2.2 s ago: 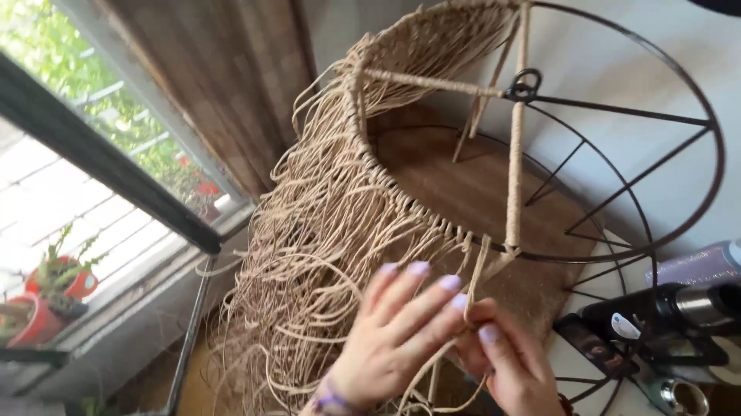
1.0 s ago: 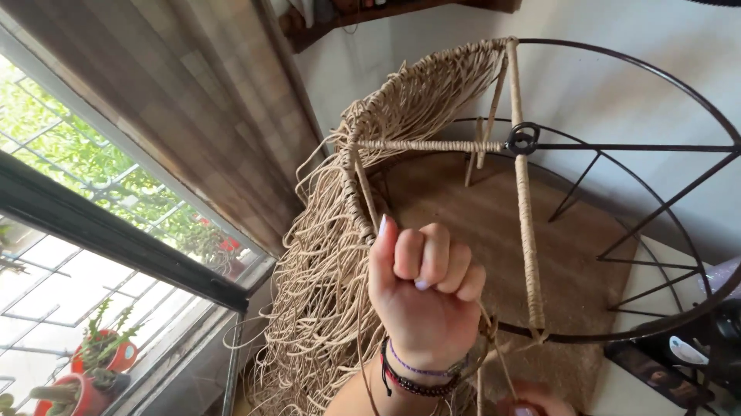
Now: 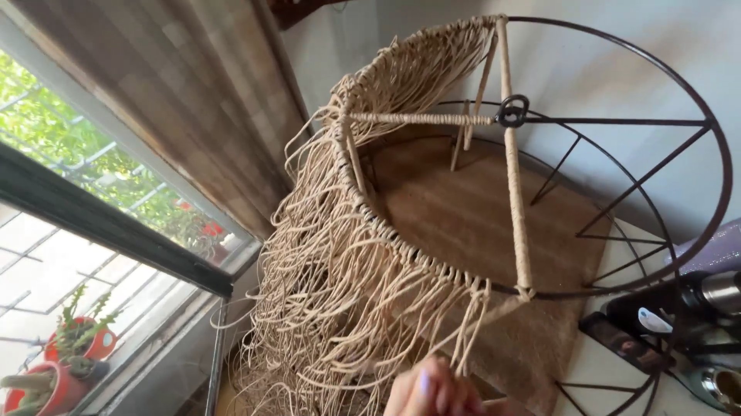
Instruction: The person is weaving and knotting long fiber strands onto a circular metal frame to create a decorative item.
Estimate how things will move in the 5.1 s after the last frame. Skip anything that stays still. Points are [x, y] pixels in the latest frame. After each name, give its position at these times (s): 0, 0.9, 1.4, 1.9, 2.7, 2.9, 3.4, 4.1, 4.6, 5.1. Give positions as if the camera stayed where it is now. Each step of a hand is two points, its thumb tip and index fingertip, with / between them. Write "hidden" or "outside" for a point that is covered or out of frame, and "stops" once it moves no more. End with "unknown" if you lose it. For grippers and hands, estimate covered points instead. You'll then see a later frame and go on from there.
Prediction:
tan fiber strand: [467, 337] [437, 347] [456, 319] [454, 307] hidden hidden hidden hidden hidden hidden
left hand: [429, 374]/[449, 412] outside outside [265, 383]/[257, 358] outside outside outside outside outside outside

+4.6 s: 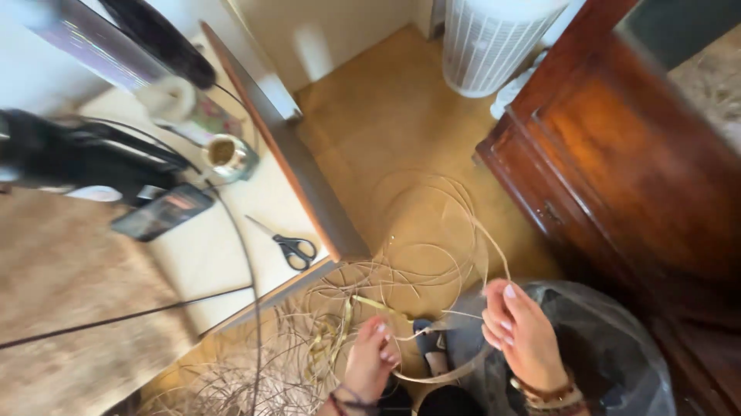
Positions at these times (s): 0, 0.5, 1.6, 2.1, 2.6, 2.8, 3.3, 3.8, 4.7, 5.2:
tan fiber strand: [469, 364] [457, 259] [360, 358] [331, 384] [288, 382] outside outside outside outside [290, 390]
left hand: [387, 329]/[389, 319] [532, 370]/[516, 396] outside outside outside outside outside outside outside [198, 412]/[231, 403]
right hand: [504, 294]/[487, 301] [569, 373]/[506, 346] [513, 290]/[485, 276] [472, 280]/[457, 273] [437, 323]/[409, 302] outside outside outside [289, 377]/[243, 349] [346, 362]/[295, 327]

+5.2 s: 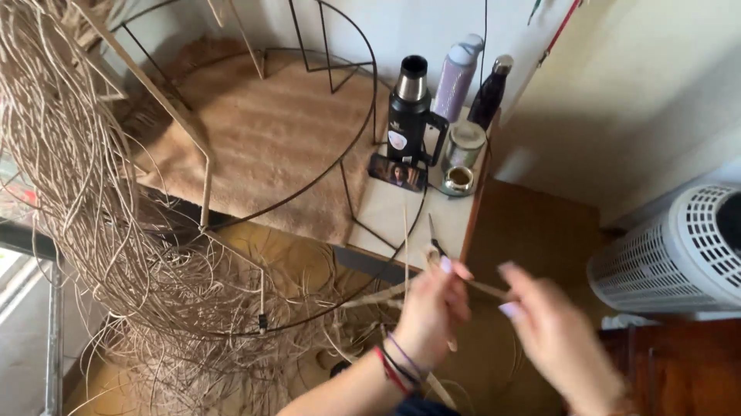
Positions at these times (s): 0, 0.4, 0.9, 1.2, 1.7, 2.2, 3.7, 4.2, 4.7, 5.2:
tan fiber strand: [486, 289] [527, 307] [464, 300] [526, 270] [508, 268] [503, 298] [501, 305] [470, 288] [469, 301] [497, 328]
left hand: [445, 259]/[459, 269] [463, 300]/[469, 293] [484, 297]/[500, 315] [398, 258]/[412, 268] [431, 270]/[439, 277] [466, 279]/[485, 295] [430, 255]/[447, 275] [445, 266]/[470, 271] [454, 274]/[476, 272] [504, 334]/[515, 287]
right hand: [519, 303]/[512, 270] [580, 334]/[574, 329] [525, 336]/[521, 300] [605, 333]/[598, 312] [571, 333]/[565, 297] [538, 323]/[524, 298] [539, 328]/[531, 333] [489, 322]/[471, 317] [482, 331]/[463, 338] [506, 328]/[504, 344]

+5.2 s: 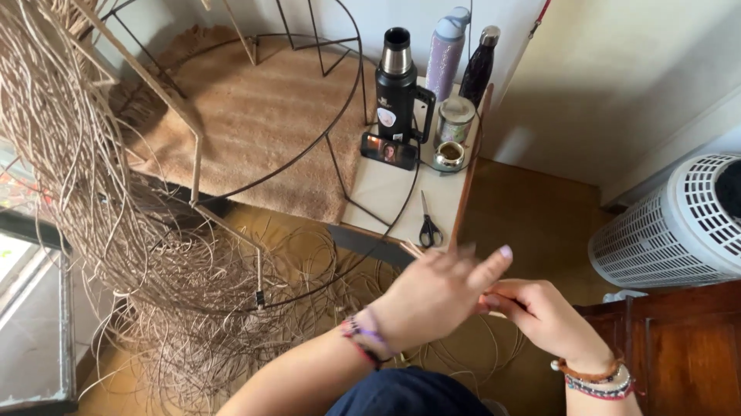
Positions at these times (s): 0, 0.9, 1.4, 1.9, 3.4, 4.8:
tan fiber strand: [480, 298] [487, 264] [488, 290] [471, 286] [470, 252] [485, 262]
left hand: [487, 303]/[495, 255] [393, 281]/[414, 265] [461, 305]/[472, 267] [462, 301]/[456, 246] [338, 267]/[344, 262] [418, 252]/[417, 259]
right hand: [490, 299]/[490, 315] [547, 280]/[539, 281] [500, 292]/[497, 293] [487, 288]/[486, 289] [571, 275]/[565, 274] [548, 268]/[518, 299]

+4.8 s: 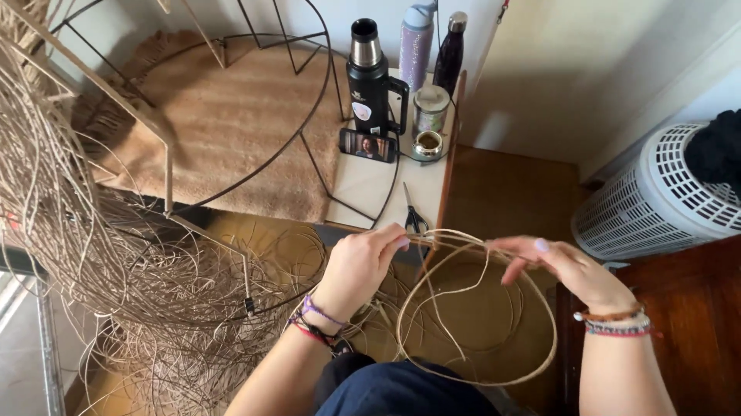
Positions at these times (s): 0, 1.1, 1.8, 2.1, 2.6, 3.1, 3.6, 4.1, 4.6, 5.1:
tan fiber strand: [469, 243] [460, 230] [470, 235] [471, 213] [432, 254] [385, 247] [190, 240] outside outside [80, 32]
left hand: [402, 239]/[403, 245] [344, 228]/[352, 234] [375, 225]/[381, 229] [381, 230]/[384, 235] [372, 242]/[376, 247] [318, 252]/[323, 255] [110, 282]/[141, 265] outside [86, 77]/[51, 27] [88, 83]/[97, 86]
right hand: [530, 243]/[504, 277] [523, 264]/[518, 259] [508, 259]/[504, 255] [532, 237]/[504, 213] [494, 267]/[493, 272] [463, 255]/[463, 263] [262, 202]/[245, 204] outside outside [65, 48]/[57, 36]

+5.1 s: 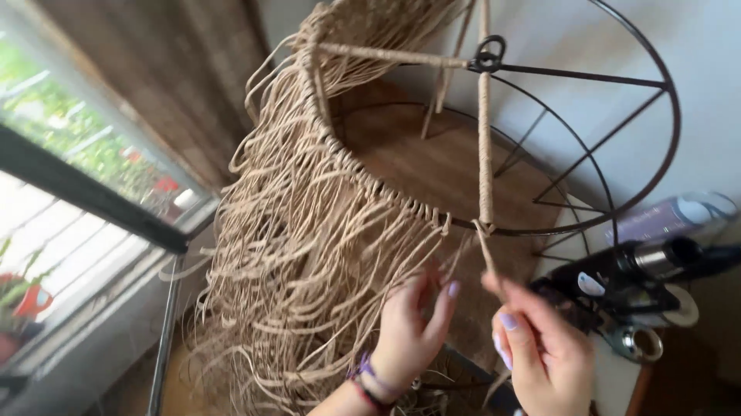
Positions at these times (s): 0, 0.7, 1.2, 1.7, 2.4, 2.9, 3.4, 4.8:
tan fiber strand: [486, 254] [491, 272] [463, 274] [469, 300] [468, 284] [468, 311] [456, 281] [442, 297]
left hand: [453, 291]/[446, 283] [500, 252]/[466, 247] [438, 406]/[445, 382] [447, 347]/[439, 353] [444, 300]/[455, 294] [421, 340]/[416, 368] [446, 328]/[443, 325] [401, 338]/[396, 350]
right hand: [503, 311]/[486, 279] [497, 305]/[508, 281] [477, 306]/[464, 308] [470, 327]/[459, 323] [457, 303]/[478, 326] [502, 297]/[486, 325] [460, 315]/[463, 327] [461, 307]/[458, 317]

